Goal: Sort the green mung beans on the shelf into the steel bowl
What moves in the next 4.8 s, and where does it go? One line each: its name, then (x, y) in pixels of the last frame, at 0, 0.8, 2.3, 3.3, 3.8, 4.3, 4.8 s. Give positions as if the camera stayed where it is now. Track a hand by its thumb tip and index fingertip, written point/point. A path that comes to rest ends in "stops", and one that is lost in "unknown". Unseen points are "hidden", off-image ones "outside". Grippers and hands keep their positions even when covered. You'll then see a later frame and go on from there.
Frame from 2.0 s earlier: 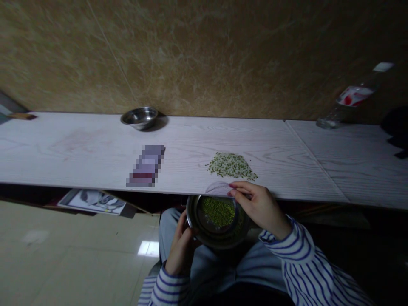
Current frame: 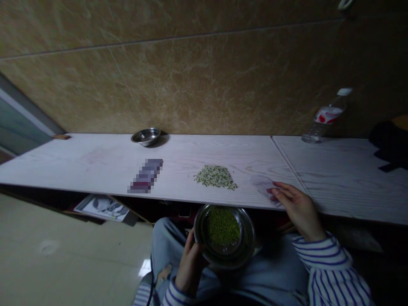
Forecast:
steel bowl with green mung beans: (224, 236) (227, 233) (232, 230) (231, 229) stops
clear plastic protractor: (264, 187) (253, 184) (245, 173) (233, 177) (232, 181) stops
left hand: (203, 241)/(199, 224) (206, 231)/(204, 217) (209, 228)/(206, 211) stops
right hand: (270, 188)/(271, 185) (260, 184)/(260, 179) (248, 172)/(248, 168) (237, 179)/(236, 174) (234, 180)/(230, 176) stops

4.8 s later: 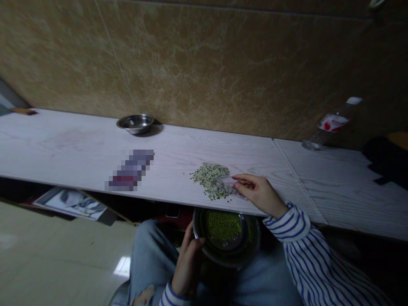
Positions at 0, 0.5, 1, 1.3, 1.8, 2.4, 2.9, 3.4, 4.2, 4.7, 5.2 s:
steel bowl with green mung beans: (226, 235) (225, 234) (223, 234) (223, 233) (223, 234) (222, 233) (221, 234) (220, 233) (220, 233) (219, 234) (217, 232)
clear plastic protractor: (232, 185) (238, 189) (235, 195) (233, 195) (226, 184) (231, 191) (228, 193) (228, 192) (225, 191) (222, 190) (224, 183)
left hand: (201, 236)/(199, 217) (201, 236)/(199, 216) (199, 236)/(196, 216) (200, 236)/(197, 215) (199, 234)/(195, 217) (199, 235)/(195, 216) (198, 235)/(195, 216) (197, 235)/(194, 217) (197, 235)/(194, 217) (196, 235)/(193, 217) (193, 234)/(190, 217)
right hand: (235, 184)/(229, 179) (246, 190)/(241, 183) (243, 195)/(238, 188) (241, 195)/(235, 190) (236, 184)/(230, 178) (241, 191)/(235, 185) (238, 193)/(232, 187) (238, 192)/(232, 187) (234, 191)/(228, 185) (232, 190)/(226, 184) (234, 184)/(228, 177)

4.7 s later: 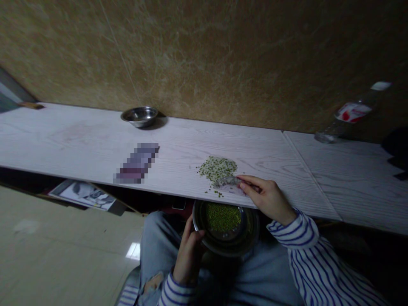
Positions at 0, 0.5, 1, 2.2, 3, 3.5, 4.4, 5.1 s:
steel bowl with green mung beans: (226, 227) (224, 225) (221, 225) (218, 225) (214, 227) (219, 227) (215, 225) (218, 238)
clear plastic protractor: (229, 184) (231, 177) (225, 185) (222, 179) (214, 185) (238, 187) (216, 187) (237, 192)
left hand: (203, 228)/(199, 210) (201, 227)/(197, 210) (198, 227)/(196, 210) (194, 228)/(191, 210) (190, 230)/(187, 210) (196, 231)/(192, 210) (192, 230)/(187, 210) (193, 245)/(189, 225)
right hand: (240, 184)/(234, 178) (241, 178)/(236, 171) (237, 185)/(230, 178) (235, 181)/(228, 175) (225, 181)/(215, 176) (247, 189)/(243, 182) (227, 186)/(221, 179) (251, 193)/(244, 184)

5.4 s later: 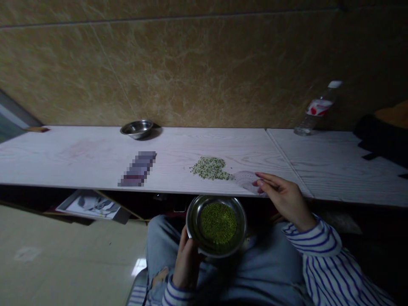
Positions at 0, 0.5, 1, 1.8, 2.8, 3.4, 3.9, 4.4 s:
clear plastic protractor: (247, 180) (253, 178) (256, 175) (247, 166) (231, 174) (230, 176) (237, 181) (235, 181)
right hand: (256, 181)/(253, 174) (262, 179)/(261, 173) (261, 177)/(261, 172) (250, 166)/(249, 161) (236, 177)/(233, 171) (235, 179)/(229, 172) (244, 181)/(240, 175) (241, 181)/(237, 175)

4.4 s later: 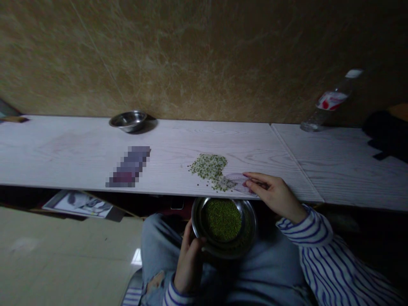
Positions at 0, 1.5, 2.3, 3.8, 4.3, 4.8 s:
clear plastic protractor: (238, 182) (240, 186) (238, 188) (231, 183) (230, 183) (227, 183)
right hand: (245, 183)/(239, 175) (249, 186)/(243, 180) (248, 189)/(240, 183) (241, 181)/(235, 176) (240, 182)/(234, 176) (238, 182)/(231, 177)

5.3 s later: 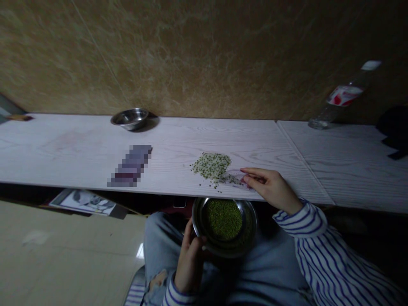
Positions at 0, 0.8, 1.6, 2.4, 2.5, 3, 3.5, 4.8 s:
steel bowl with green mung beans: (225, 226) (223, 226) (222, 225) (211, 224) (210, 224) (211, 222) (215, 222) (230, 234)
clear plastic protractor: (235, 178) (228, 181) (229, 176) (206, 176) (204, 176) (210, 185) (209, 187) (259, 181)
left hand: (204, 234)/(197, 212) (203, 234)/(196, 213) (201, 234)/(194, 213) (190, 234)/(184, 213) (189, 234)/(183, 213) (190, 232)/(184, 211) (194, 230)/(187, 209) (206, 236)/(202, 220)
right hand: (243, 178)/(236, 171) (238, 181)/(230, 175) (237, 176)/(231, 169) (217, 174)/(210, 168) (215, 174)/(207, 169) (221, 181)/(212, 176) (220, 186)/(214, 179) (268, 178)/(265, 174)

